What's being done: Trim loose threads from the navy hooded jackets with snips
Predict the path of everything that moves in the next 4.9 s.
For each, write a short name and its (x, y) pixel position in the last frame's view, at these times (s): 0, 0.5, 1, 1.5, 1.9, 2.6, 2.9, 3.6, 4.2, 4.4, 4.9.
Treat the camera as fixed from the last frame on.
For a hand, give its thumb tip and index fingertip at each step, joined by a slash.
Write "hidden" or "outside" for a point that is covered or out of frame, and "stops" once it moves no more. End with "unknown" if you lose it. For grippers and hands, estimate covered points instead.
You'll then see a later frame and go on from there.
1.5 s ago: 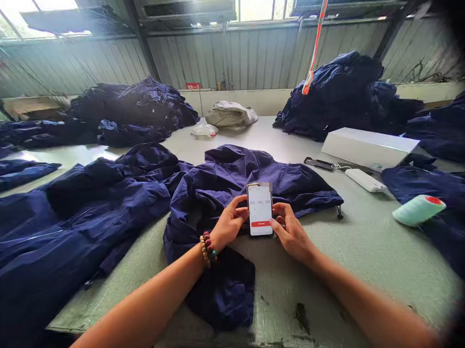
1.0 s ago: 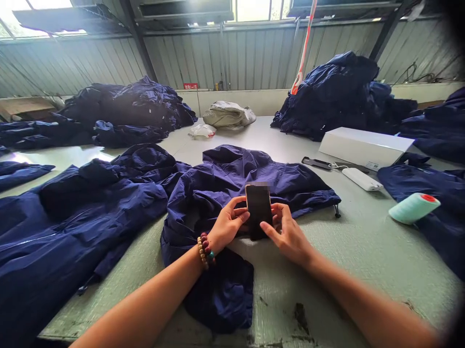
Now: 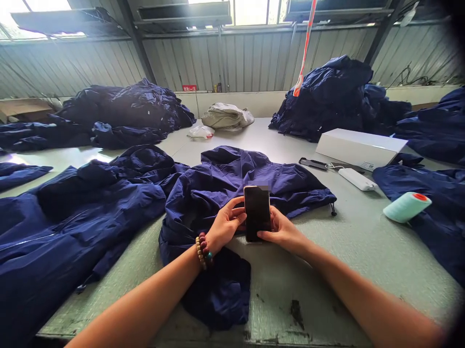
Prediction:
right hand: (256, 235)/(256, 212) (269, 209)/(256, 212) (255, 234)/(256, 210) (260, 234)/(257, 209) (265, 234)/(256, 209) (262, 231)/(257, 208) (261, 227)/(258, 209) (261, 237)/(258, 209) (260, 240)/(257, 208) (261, 236)/(257, 210) (252, 233)/(266, 207)

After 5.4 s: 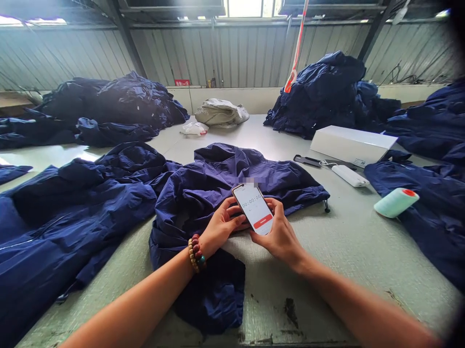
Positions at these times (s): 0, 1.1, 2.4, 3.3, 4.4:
smartphone: (254, 208) (339, 185) (354, 197) stops
navy hooded jacket: (219, 189) (219, 189) (258, 221) (254, 249) (221, 272)
left hand: (249, 216)/(243, 201) (240, 212)/(241, 205) (211, 226)/(202, 202) (200, 298)/(206, 250) unknown
right hand: (251, 231)/(265, 201) (338, 192)/(350, 186) (314, 230)/(320, 202) (335, 247)/(343, 239) (274, 219)/(259, 200)

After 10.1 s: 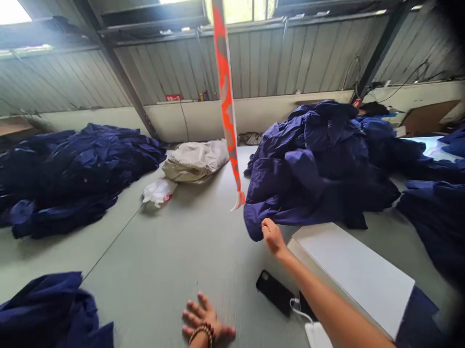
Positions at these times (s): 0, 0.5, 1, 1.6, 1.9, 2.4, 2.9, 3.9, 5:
navy hooded jacket: (283, 193) (219, 254) outside outside outside outside outside hidden outside
right hand: (257, 223)/(259, 224) (190, 295)/(196, 287) outside outside outside outside unknown

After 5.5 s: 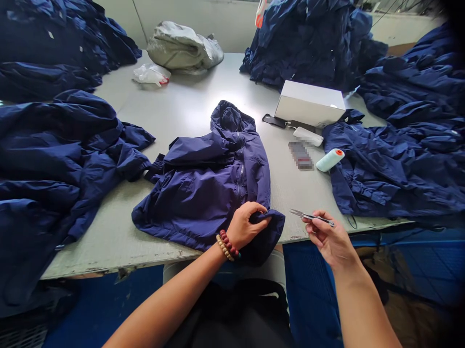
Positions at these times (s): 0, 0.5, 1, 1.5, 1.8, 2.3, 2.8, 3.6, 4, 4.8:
black thread snips: (312, 217) (294, 223) (304, 223) (298, 225) (298, 225) (298, 225) (298, 225) (298, 226) (297, 226) (314, 237)
right hand: (311, 219)/(314, 216) (293, 227)/(290, 217) (295, 224)/(293, 221) (291, 225)/(287, 226) (290, 224)/(287, 224) (290, 224)/(288, 226) (290, 224)/(289, 227) (290, 225)/(289, 230) (290, 226)/(289, 231) (310, 240)/(305, 244)

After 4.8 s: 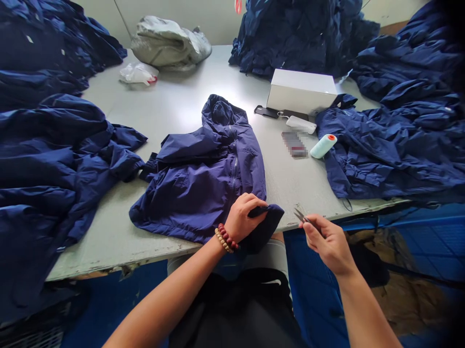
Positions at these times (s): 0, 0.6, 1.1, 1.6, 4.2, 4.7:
navy hooded jacket: (210, 179) (210, 178) (204, 178) (201, 189) (215, 216) (222, 205)
black thread snips: (307, 221) (301, 204) (290, 211) (291, 209) hidden (268, 163)
left hand: (266, 211)/(268, 208) (238, 214)/(247, 215) (237, 207)/(239, 203) (238, 215)/(239, 201) (135, 273)/(150, 260) (176, 174)/(169, 163)
right hand: (302, 224)/(298, 229) (302, 208)/(294, 216) (294, 211)/(285, 222) (294, 207)/(285, 213) unknown

